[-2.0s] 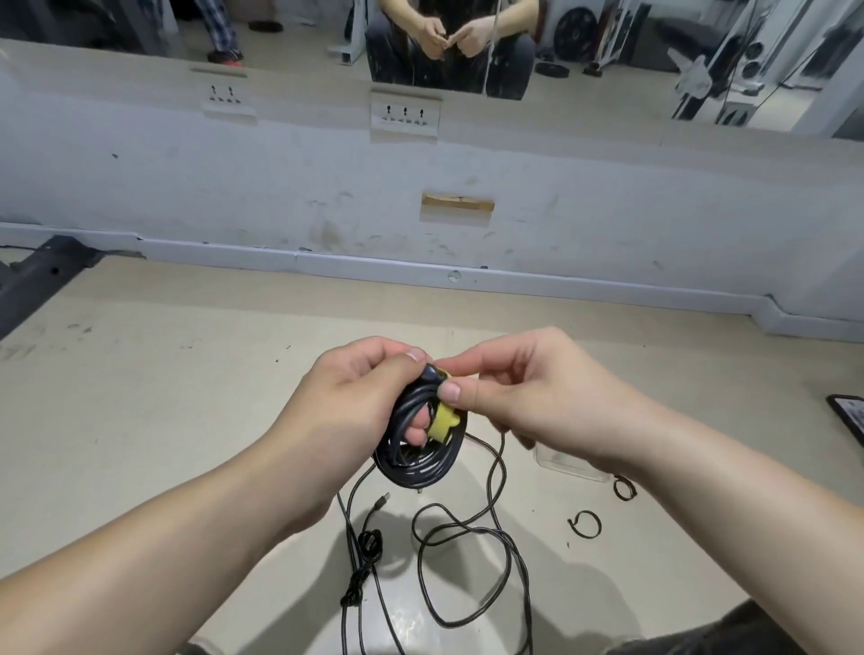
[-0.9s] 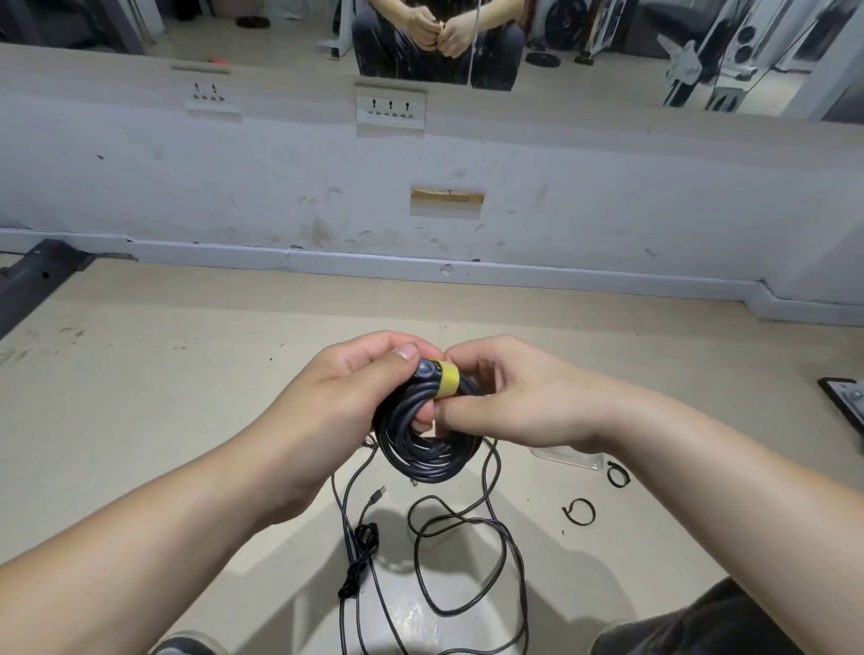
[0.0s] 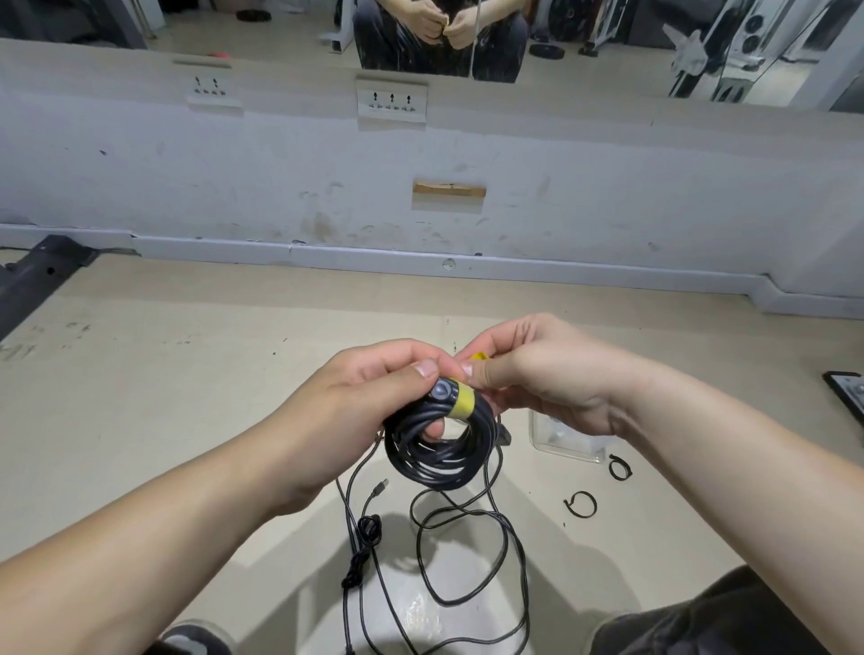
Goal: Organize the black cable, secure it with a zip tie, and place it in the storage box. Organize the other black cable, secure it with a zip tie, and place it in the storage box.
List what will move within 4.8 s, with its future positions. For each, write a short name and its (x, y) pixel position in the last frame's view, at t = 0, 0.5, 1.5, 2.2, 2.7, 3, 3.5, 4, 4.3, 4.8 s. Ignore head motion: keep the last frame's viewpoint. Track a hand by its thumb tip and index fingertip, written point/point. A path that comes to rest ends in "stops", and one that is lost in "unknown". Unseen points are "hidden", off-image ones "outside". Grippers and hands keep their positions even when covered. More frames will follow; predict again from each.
coiled black cable: (437, 436) (447, 452) (425, 433) (427, 453) (439, 456) (468, 459) (567, 413) (587, 383) (577, 382) (570, 386)
yellow cable strap: (464, 398) (467, 407) (444, 384) (450, 390) (450, 401) (468, 405) hidden hidden hidden hidden
left hand: (430, 368)/(464, 382) (437, 379)/(462, 400) (411, 354)/(431, 374) (426, 368)/(436, 396) (422, 374)/(445, 399) (453, 380)/(458, 408) (508, 399)/(503, 419) (517, 394)/(517, 398) (520, 393)/(518, 394) (507, 407)/(510, 409)
right hand: (456, 381)/(451, 379) (459, 371)/(457, 372) (439, 397)/(442, 396) (441, 422)/(444, 377) (449, 437)/(434, 405) (470, 422)/(461, 413) (574, 400)/(578, 397) (594, 388)/(595, 376) (577, 385)/(580, 382) (542, 373)/(553, 373)

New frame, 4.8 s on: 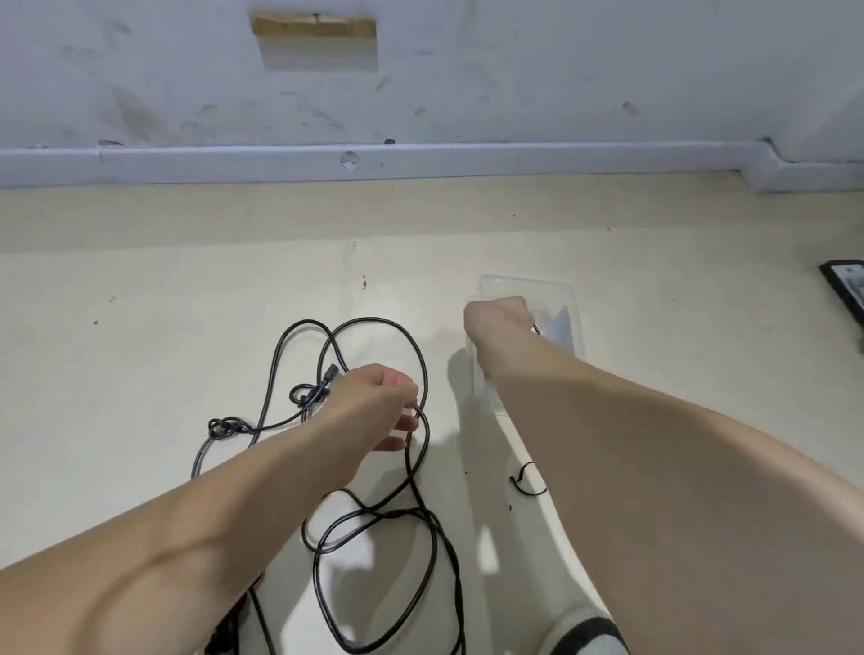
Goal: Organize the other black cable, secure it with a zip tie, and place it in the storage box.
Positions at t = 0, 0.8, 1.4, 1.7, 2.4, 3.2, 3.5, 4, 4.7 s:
coiled black cable: (514, 332) (499, 344) (499, 344) (499, 344) hidden hidden hidden hidden hidden
long knotted black USB cable: (229, 428) (231, 437) (264, 440) (257, 443) (175, 423) outside outside outside outside
left hand: (408, 393)/(414, 395) (232, 456)/(242, 447) (283, 430)/(286, 456) (245, 388)/(262, 405) outside/(8, 371) unknown
right hand: (471, 320)/(490, 313) (325, 413)/(329, 421) (321, 441)/(314, 440) (273, 455)/(240, 443) (136, 406)/(117, 442) unknown

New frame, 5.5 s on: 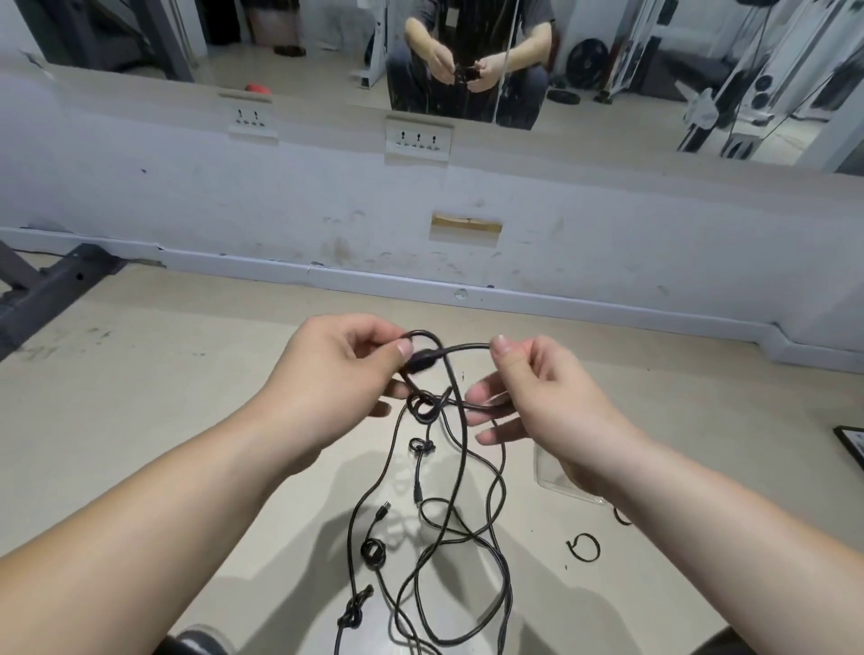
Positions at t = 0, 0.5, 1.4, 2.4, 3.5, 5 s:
long knotted black USB cable: (445, 401) (410, 407) (501, 385) (492, 400) (453, 415) (478, 376)
left hand: (401, 345)/(409, 351) (384, 328)/(396, 345) (476, 409)/(479, 424) (433, 369)/(427, 392) (429, 361)/(434, 380) (446, 388)/(478, 373)
right hand: (493, 335)/(497, 370) (443, 464)/(517, 513) (485, 373)/(463, 397) (474, 366)/(471, 378) (482, 399)/(453, 340) (466, 387)/(462, 369)

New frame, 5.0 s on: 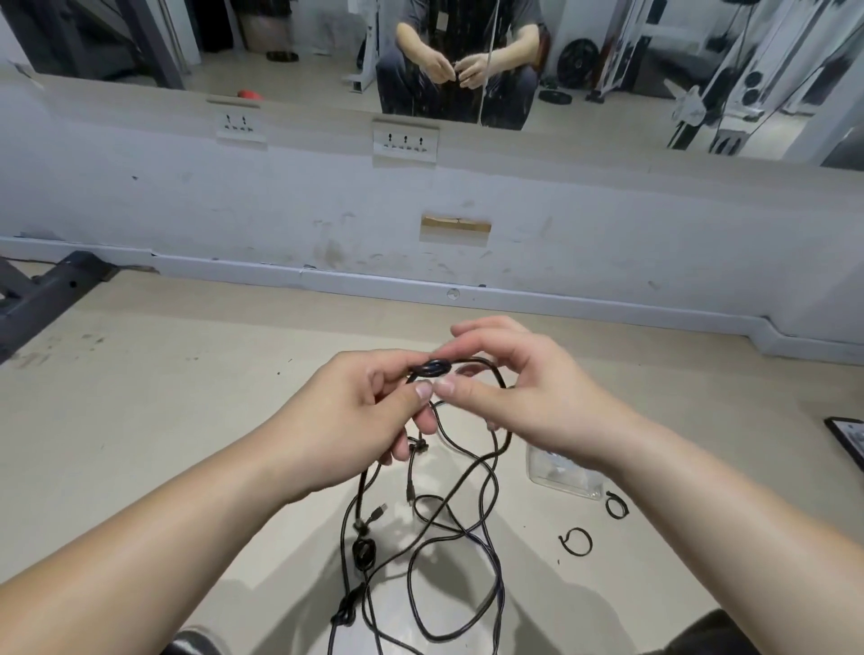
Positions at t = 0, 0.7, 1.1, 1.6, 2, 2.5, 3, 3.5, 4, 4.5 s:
long knotted black USB cable: (452, 370) (474, 394) (466, 402) (458, 377) (457, 376) (438, 372) (435, 391) (448, 408) (431, 402) (461, 389)
left hand: (422, 382)/(452, 366) (409, 365)/(428, 359) (425, 378)/(451, 365) (397, 340)/(405, 355) (397, 337)/(404, 343) (387, 335)/(394, 340) (385, 336)/(390, 354) (393, 414)/(421, 404) (414, 362)/(430, 372) (383, 367)/(397, 363)
right hand: (441, 380)/(436, 364) (451, 363)/(441, 371) (433, 361)/(454, 376) (481, 395)/(469, 358) (463, 346)/(465, 358) (488, 314)/(429, 375) (453, 351)/(447, 385) (465, 326)/(466, 352) (441, 317)/(415, 396) (445, 366)/(436, 396)

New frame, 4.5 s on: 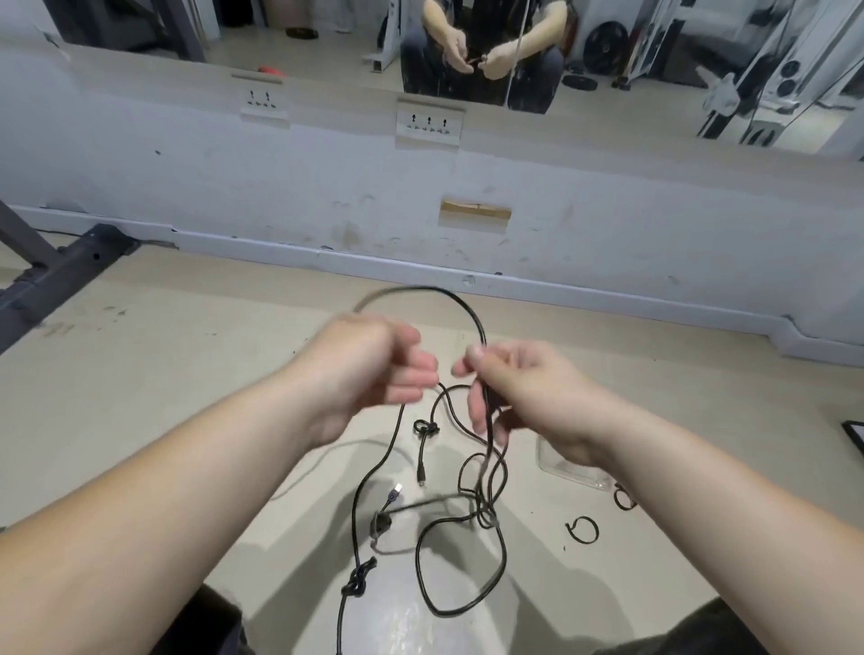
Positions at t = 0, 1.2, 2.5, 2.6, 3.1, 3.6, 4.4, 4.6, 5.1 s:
long knotted black USB cable: (485, 371) (454, 390) (455, 378) (464, 356) (471, 389) (440, 395) (459, 369) (432, 363) (490, 388)
left hand: (408, 346)/(420, 344) (463, 366)/(480, 392) (426, 303)/(431, 331) (473, 344)/(468, 355) (469, 352)/(480, 365) (370, 330)/(394, 337) (369, 324)/(388, 315) (315, 293)/(332, 276) (398, 360)/(408, 367)
right hand: (470, 348)/(459, 377) (450, 336)/(459, 367) (447, 392)/(450, 417) (458, 384)/(452, 412) (473, 378)/(486, 422) (506, 435)/(538, 461) (444, 375)/(423, 391) (484, 442)/(464, 439) (448, 423)/(456, 447)

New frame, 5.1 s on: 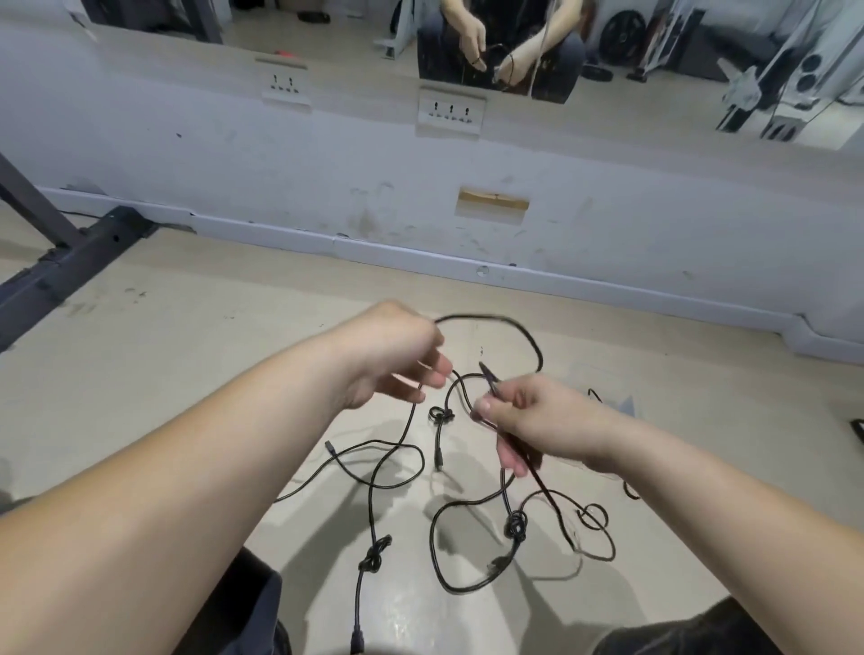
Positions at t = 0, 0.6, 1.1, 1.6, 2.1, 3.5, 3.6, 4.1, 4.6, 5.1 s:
long knotted black USB cable: (520, 371) (531, 384) (508, 419) (462, 346) (499, 359) (516, 355) (518, 361) (496, 327) (491, 328) (500, 340)
left hand: (432, 342)/(441, 349) (566, 436)/(561, 462) (532, 383)/(536, 432) (399, 268)/(430, 286) (502, 405)/(509, 404) (476, 338)/(464, 299) (484, 339)/(469, 282) (465, 321)/(464, 329) (498, 332)/(493, 315) (503, 345)/(518, 323)
right hand: (478, 404)/(484, 427) (489, 307)/(476, 369) (524, 369)/(520, 390) (515, 496)/(461, 504) (502, 300)/(484, 294) (493, 341)/(490, 326) (501, 356)/(498, 315) (525, 340)/(514, 361) (531, 314)/(520, 308) (529, 331)/(527, 334)

